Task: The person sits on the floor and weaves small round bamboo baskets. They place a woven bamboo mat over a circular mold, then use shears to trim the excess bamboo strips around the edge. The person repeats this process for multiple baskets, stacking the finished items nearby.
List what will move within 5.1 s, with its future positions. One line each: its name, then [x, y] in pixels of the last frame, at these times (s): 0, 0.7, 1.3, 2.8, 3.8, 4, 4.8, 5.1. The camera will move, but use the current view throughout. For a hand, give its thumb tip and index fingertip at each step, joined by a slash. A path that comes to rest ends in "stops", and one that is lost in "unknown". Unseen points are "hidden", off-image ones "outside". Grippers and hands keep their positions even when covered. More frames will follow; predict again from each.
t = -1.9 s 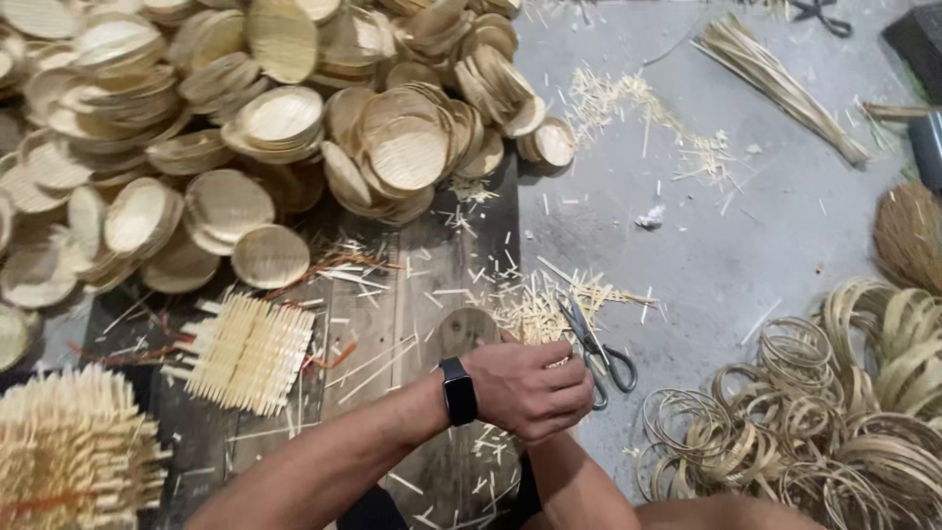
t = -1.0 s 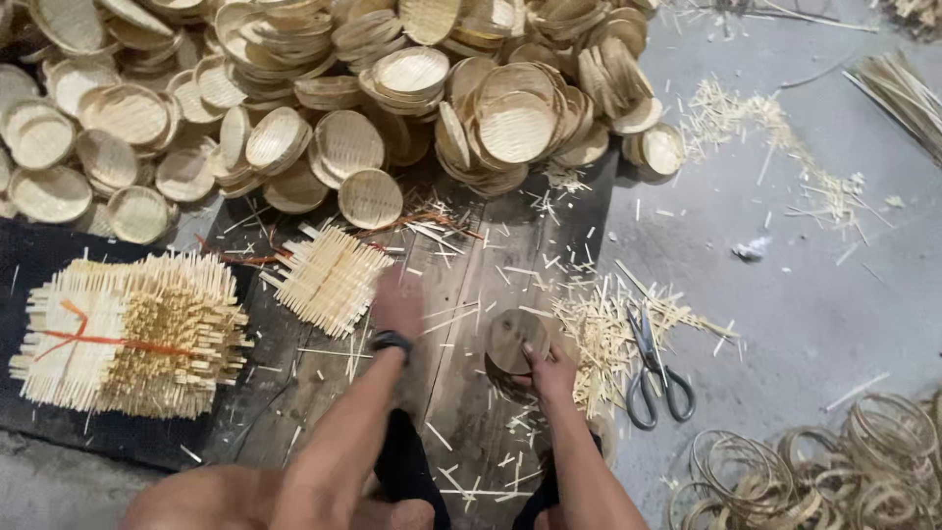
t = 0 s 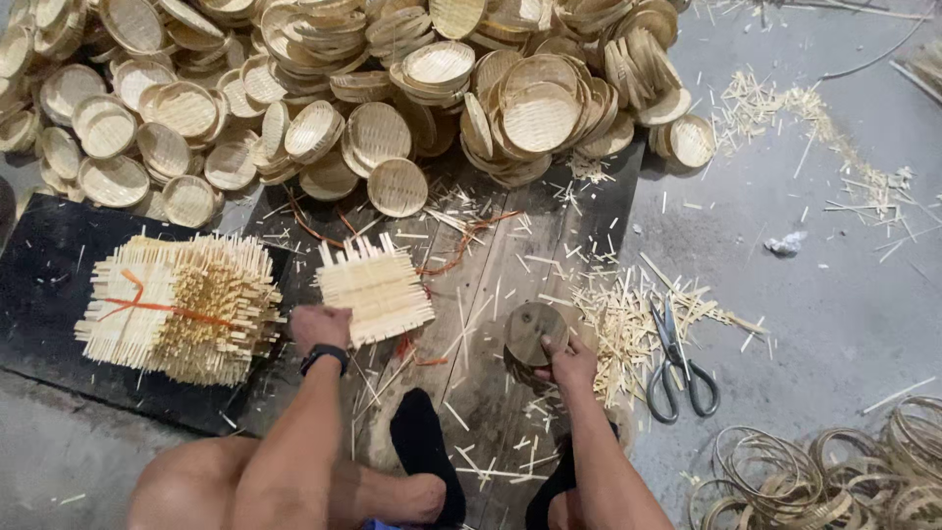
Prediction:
woven bamboo mat: [374, 293] [401, 289] [331, 256] [372, 289] [517, 320] [543, 337] [529, 331] [533, 336]
orange plastic string: [428, 274] [428, 274] [410, 284] outside stops
left hand: [350, 314]/[335, 318] [387, 318]/[370, 331] [288, 276]/[283, 261] [333, 300]/[320, 312] [474, 311]/[462, 296] [506, 331]/[495, 312] [497, 330]/[491, 321] [501, 331]/[485, 318]
right hand: [544, 340]/[559, 331] [472, 305]/[479, 280] [427, 310]/[429, 295] [851, 315]/[844, 300] [572, 329]/[576, 320] [572, 353]/[574, 347] [557, 352]/[561, 353] [600, 357]/[609, 353]

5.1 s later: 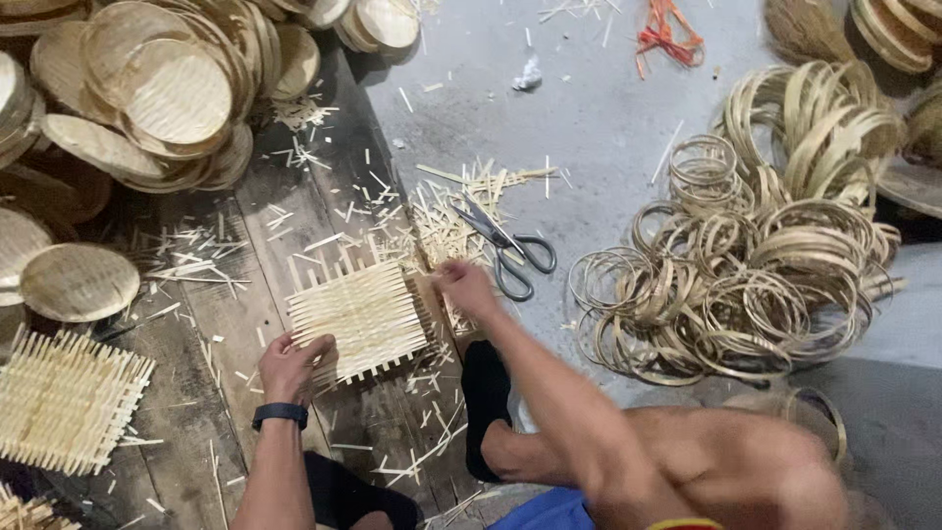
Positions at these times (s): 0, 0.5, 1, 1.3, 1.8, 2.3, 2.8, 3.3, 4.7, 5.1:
thin bamboo ring: hidden [608, 280] [413, 335] [404, 378] [363, 304] [381, 332] [367, 318] [370, 325] [381, 331] [380, 327]
left hand: [325, 336]/[304, 332] [318, 292]/[285, 279] [353, 268]/[365, 289] [314, 275]/[337, 335] [261, 268]/[293, 271] [334, 283]/[332, 308] [311, 293]/[317, 298] [334, 329]/[325, 324] [350, 328]/[343, 320] [360, 291]/[363, 289]
right hand: [436, 284]/[444, 272] [585, 277]/[586, 271] [381, 283]/[382, 276] [358, 329]/[361, 321] [400, 240]/[383, 260] [383, 262]/[412, 293] [392, 287]/[393, 291] [398, 302]/[400, 294] [402, 312]/[413, 312] [387, 356]/[395, 374]

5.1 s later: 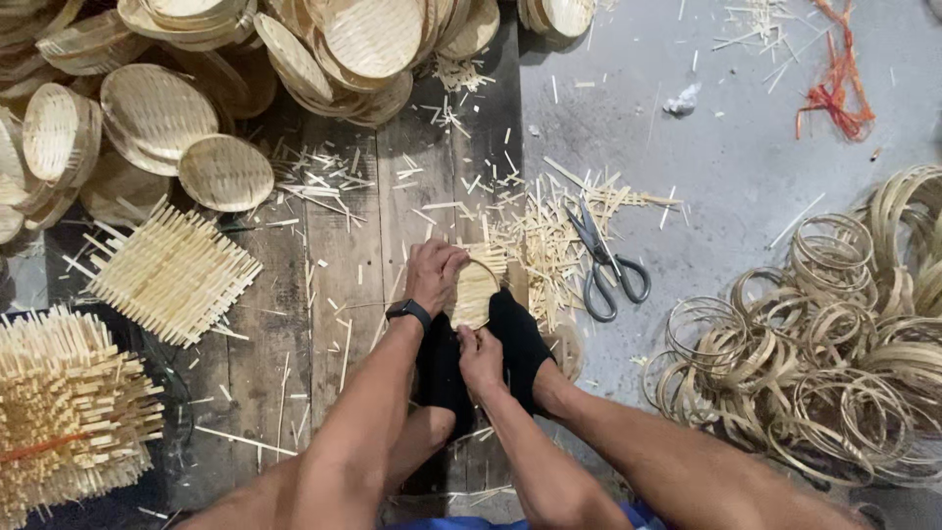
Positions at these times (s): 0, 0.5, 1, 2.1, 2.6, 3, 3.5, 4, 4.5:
woven bamboo mat: [473, 287] [469, 281] [471, 300] [490, 246] [495, 252] [492, 251] [494, 253] [497, 252] [490, 256]
metal shears: [603, 259] [603, 259] [603, 259] [562, 304] [538, 282] [538, 274] [539, 273] [523, 269] [520, 269]
left hand: [462, 255]/[463, 253] [459, 252]/[452, 258] [455, 262]/[451, 251] [462, 291]/[475, 250] [464, 287]/[467, 251] [454, 289]/[468, 254] [458, 289]/[465, 251] [476, 286]/[481, 261] [462, 297]/[480, 272]
right hand: [462, 324]/[463, 343] [484, 263]/[491, 276] [601, 215]/[614, 211] [556, 315]/[573, 300] [544, 298]/[565, 287] [545, 283]/[563, 271] [548, 282]/[559, 266] [535, 283]/[553, 269] [543, 283]/[551, 266]

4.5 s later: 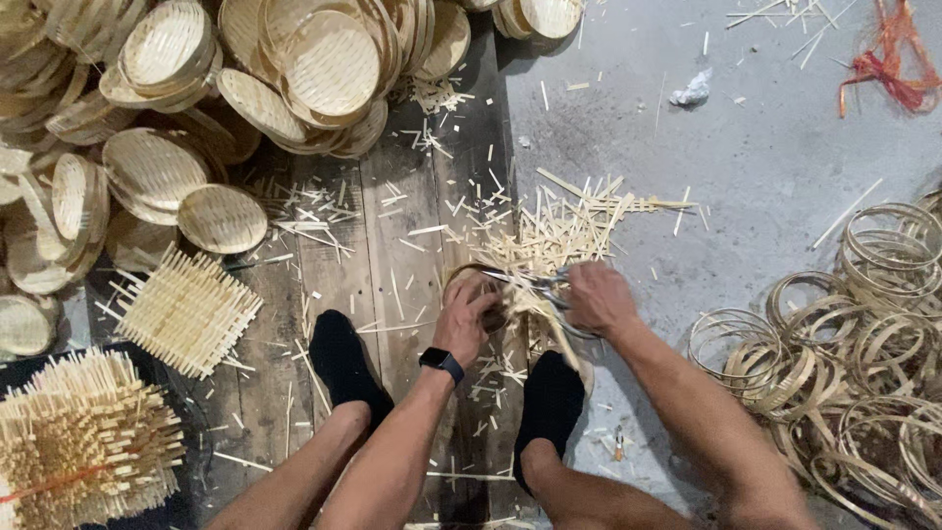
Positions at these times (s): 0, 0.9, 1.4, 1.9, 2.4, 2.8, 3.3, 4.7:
round wooden mold: [473, 291] [468, 290] [466, 291] [471, 294] [481, 304] [488, 302] [493, 309] [493, 318]
woven bamboo mat: [475, 296] [471, 294] [469, 295] [472, 297] [481, 301] [488, 299] [493, 308] [476, 313]
metal shears: [542, 286] [545, 287] [550, 287] [582, 269] [613, 267] stops
clump of bamboo trimmings: hidden hidden hidden hidden [538, 329] [685, 162] stops
left hand: [479, 318]/[496, 292] [482, 319]/[481, 283] [478, 322]/[490, 284] [478, 320]/[491, 289] [459, 287]/[439, 277] [464, 283]/[461, 276] [469, 282]/[463, 278] [472, 315]/[470, 304]
right hand: [569, 299]/[579, 280] [562, 297]/[580, 283] [568, 296]/[588, 288] [594, 286]/[611, 280] [540, 326]/[549, 304] [542, 272]/[557, 250] [516, 287]/[521, 289] [487, 330]/[507, 311]

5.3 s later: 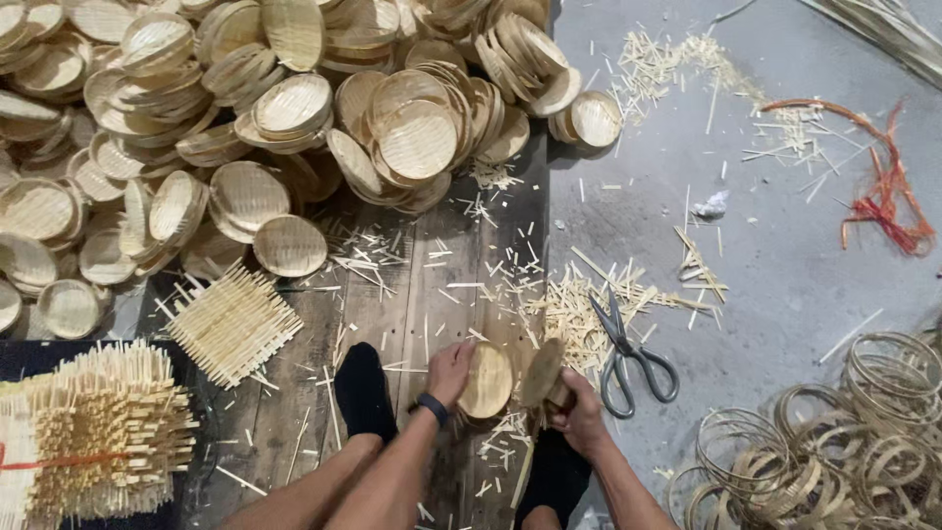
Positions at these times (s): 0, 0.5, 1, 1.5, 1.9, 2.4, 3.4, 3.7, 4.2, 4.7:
round wooden mold: [545, 375] [538, 380] [494, 361] [491, 361] [491, 361] [491, 361] hidden hidden hidden hidden
woven bamboo mat: [484, 380] outside hidden hidden hidden hidden hidden hidden hidden hidden
woven bamboo mat: [233, 324] [233, 324] [233, 324] [233, 327] [264, 325] [280, 300] [502, 357] [505, 356] [491, 353] [515, 357]
left hand: [470, 341]/[469, 347] [449, 257]/[457, 272] [417, 337]/[408, 327] [246, 352]/[190, 378] [261, 370]/[252, 378] [245, 341]/[238, 341] [464, 360]/[458, 352] [468, 359]/[462, 351] [458, 356]/[434, 344] [525, 344]/[519, 320]
right hand: [565, 375]/[553, 390] [558, 378]/[543, 386] [517, 367]/[510, 365] [538, 390]/[533, 406] [540, 384]/[533, 396] [540, 380]/[528, 390] [532, 359]/[540, 350] [535, 359]/[545, 346] [647, 380]/[660, 373] [715, 402]/[707, 400]

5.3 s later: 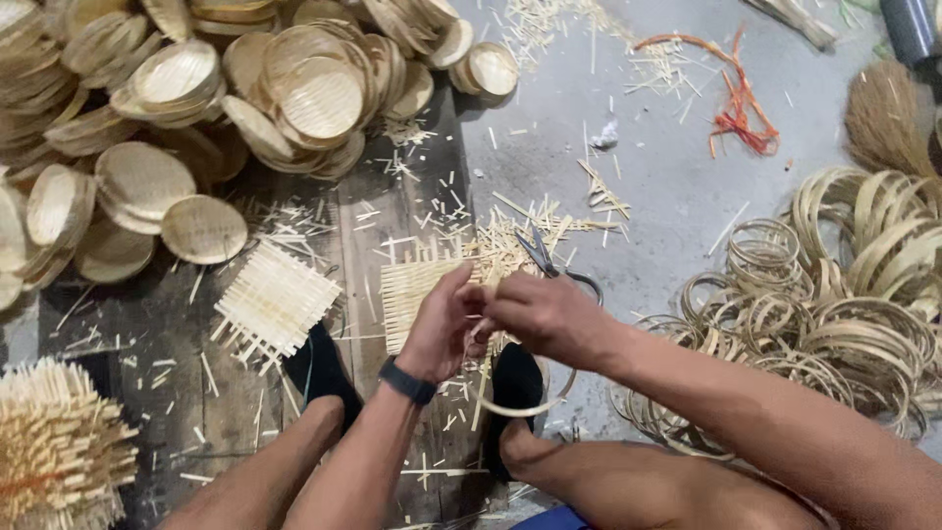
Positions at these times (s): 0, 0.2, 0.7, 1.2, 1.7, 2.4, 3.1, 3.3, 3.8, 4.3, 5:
woven bamboo mat: [419, 299] [419, 299] [419, 299] [419, 299] [419, 299] [419, 299] [419, 299] [419, 299] [419, 299] [442, 302] [438, 304]
thin bamboo ring: [524, 368] [519, 376] [447, 285] [452, 322] [448, 316] [431, 306] [438, 305] [440, 306] [436, 302] [453, 312] [442, 320]
left hand: [465, 267]/[489, 303] [453, 260]/[468, 317] [391, 251]/[417, 264] [427, 269]/[424, 283] [399, 268]/[398, 287] [399, 310]/[390, 303] [404, 306]/[396, 303] [408, 306]/[399, 301] [404, 302]/[397, 297] [447, 280]/[445, 276] [438, 281]/[431, 291]
right hand: [499, 318]/[497, 307] [486, 332]/[481, 313] [493, 253]/[482, 253] [476, 270]/[497, 294] [483, 262]/[491, 303] [462, 294]/[468, 286] [465, 293]/[470, 288] [467, 295]/[473, 292] [466, 290]/[471, 284] [449, 340]/[448, 361] [458, 288]/[467, 307]

